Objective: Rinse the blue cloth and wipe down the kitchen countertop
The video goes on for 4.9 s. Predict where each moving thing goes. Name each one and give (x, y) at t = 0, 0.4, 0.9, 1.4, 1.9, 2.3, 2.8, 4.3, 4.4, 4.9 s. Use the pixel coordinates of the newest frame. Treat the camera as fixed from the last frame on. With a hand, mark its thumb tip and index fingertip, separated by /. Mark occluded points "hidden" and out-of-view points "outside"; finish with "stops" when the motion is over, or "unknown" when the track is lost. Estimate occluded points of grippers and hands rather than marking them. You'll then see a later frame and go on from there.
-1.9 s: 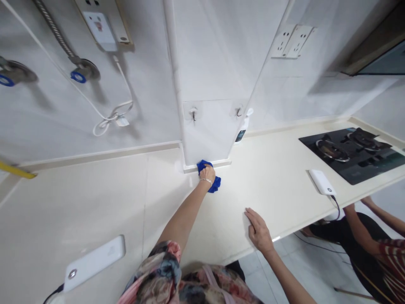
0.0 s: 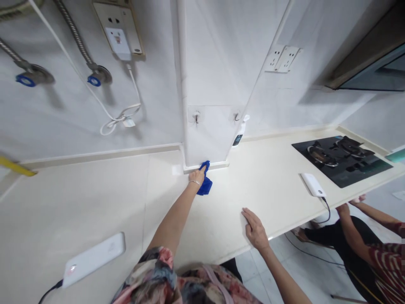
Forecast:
blue cloth: (204, 180) (181, 189) (188, 203) (200, 205) (200, 193) (219, 228) (183, 220) (186, 203) (198, 209) (216, 218)
left hand: (201, 174)/(204, 166) (179, 180)/(180, 174) (193, 206)/(194, 200) (214, 211)/(218, 201) (213, 197)/(215, 188) (233, 243)/(238, 227) (203, 227)/(204, 213) (203, 207)/(202, 194) (215, 217)/(215, 203) (198, 208)/(201, 199)
right hand: (250, 225)/(242, 212) (250, 225)/(243, 213) (250, 225)/(243, 212) (250, 226)/(242, 212) (250, 225)/(243, 212) (250, 224)/(242, 213) (251, 225)/(243, 213) (250, 225)/(243, 213) (250, 225)/(243, 213) (227, 222)/(225, 210)

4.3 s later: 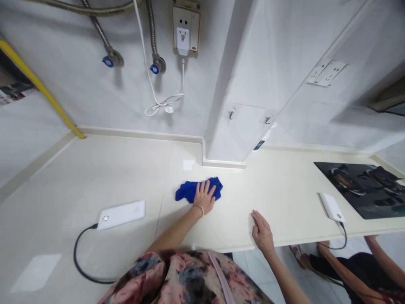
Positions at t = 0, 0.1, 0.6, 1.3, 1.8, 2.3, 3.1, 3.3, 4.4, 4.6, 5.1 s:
blue cloth: (199, 190) (209, 198) (226, 210) (232, 208) (246, 183) (226, 207) (278, 208) (259, 193) (260, 197) (247, 187) (211, 196)
left hand: (215, 197)/(215, 186) (224, 209)/(226, 197) (210, 197)/(214, 190) (216, 193)/(216, 190) (223, 175)/(220, 174) (203, 189)/(203, 182) (198, 185)/(195, 175) (198, 185)/(195, 175) (188, 180)/(184, 171) stops
right hand: (257, 226)/(252, 213) (257, 226)/(252, 213) (236, 216)/(235, 205) (248, 202)/(251, 204) (263, 186)/(265, 186) (223, 208)/(224, 196) (267, 198)/(275, 194) (248, 185)/(255, 180) (250, 194)/(253, 185) (236, 183)/(241, 175) (202, 205)/(200, 191)

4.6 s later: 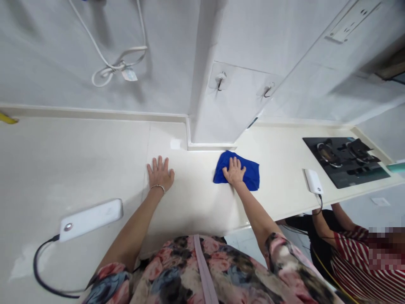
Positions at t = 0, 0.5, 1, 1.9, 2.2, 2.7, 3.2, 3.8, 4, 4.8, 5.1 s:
blue cloth: (236, 171) (198, 185) (269, 205) (203, 187) (218, 209) (247, 180) (209, 168) (224, 208) (210, 203) (183, 166) (181, 166)
left hand: (171, 170)/(166, 159) (170, 169)/(165, 159) (172, 167)/(166, 157) (171, 169)/(165, 158) (171, 169)/(165, 159) (171, 170)/(166, 159) (170, 170)/(166, 159) (170, 170)/(166, 160) (171, 169)/(167, 160) (160, 166)/(160, 155) (183, 166)/(179, 156)
right hand: (225, 168)/(230, 158) (189, 196)/(186, 181) (258, 204)/(258, 193) (190, 194)/(186, 179) (215, 223)/(203, 211) (234, 178)/(235, 166) (192, 170)/(194, 157) (221, 222)/(207, 209) (206, 215)/(191, 200) (171, 169)/(166, 155) (194, 179)/(186, 169)

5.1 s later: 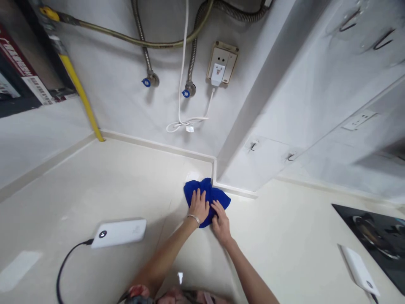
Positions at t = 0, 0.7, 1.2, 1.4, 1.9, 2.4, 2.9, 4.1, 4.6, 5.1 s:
blue cloth: (206, 201) (200, 186) (190, 181) (190, 183) (192, 181) (194, 175) (177, 177) (185, 214) (209, 238) (193, 205)
left hand: (207, 201)/(205, 191) (204, 195)/(207, 186) (195, 179)/(195, 174) (205, 191)/(203, 180) (207, 185)/(208, 177) (208, 179)/(210, 172) (189, 178)/(189, 171) (204, 224)/(202, 208) (227, 262)/(232, 241) (206, 212)/(208, 200)
right hand: (215, 218)/(210, 205) (232, 266)/(226, 252) (233, 266)/(226, 251) (233, 266)/(227, 251) (232, 265)/(226, 250) (233, 265)/(227, 250) (233, 266)/(227, 251) (232, 265)/(226, 250) (241, 262)/(238, 246) (238, 262)/(235, 246)

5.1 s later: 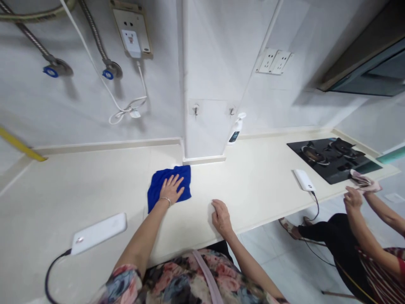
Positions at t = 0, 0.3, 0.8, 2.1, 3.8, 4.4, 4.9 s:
blue cloth: (169, 187) (158, 189) (181, 204) (191, 212) (177, 194) (179, 191) (234, 206)
left hand: (182, 188)/(182, 178) (174, 187)/(170, 178) (200, 211)/(198, 196) (212, 215)/(206, 202) (192, 190)/(187, 180) (199, 187)/(191, 178) (255, 225)/(253, 207)

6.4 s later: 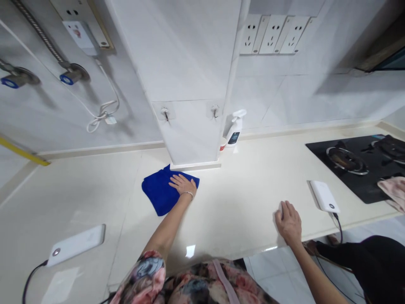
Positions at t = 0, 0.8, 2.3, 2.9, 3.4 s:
blue cloth: (169, 188) (237, 201) (231, 164) (249, 204) (250, 220)
left hand: (191, 180)/(178, 175) (250, 229)/(257, 214) (242, 169)/(240, 160) (267, 233)/(273, 217) (269, 261)/(275, 243)
right hand: (279, 212)/(282, 202) (279, 210)/(282, 201) (279, 209)/(281, 198) (287, 208)/(286, 199) (289, 208)/(284, 202)

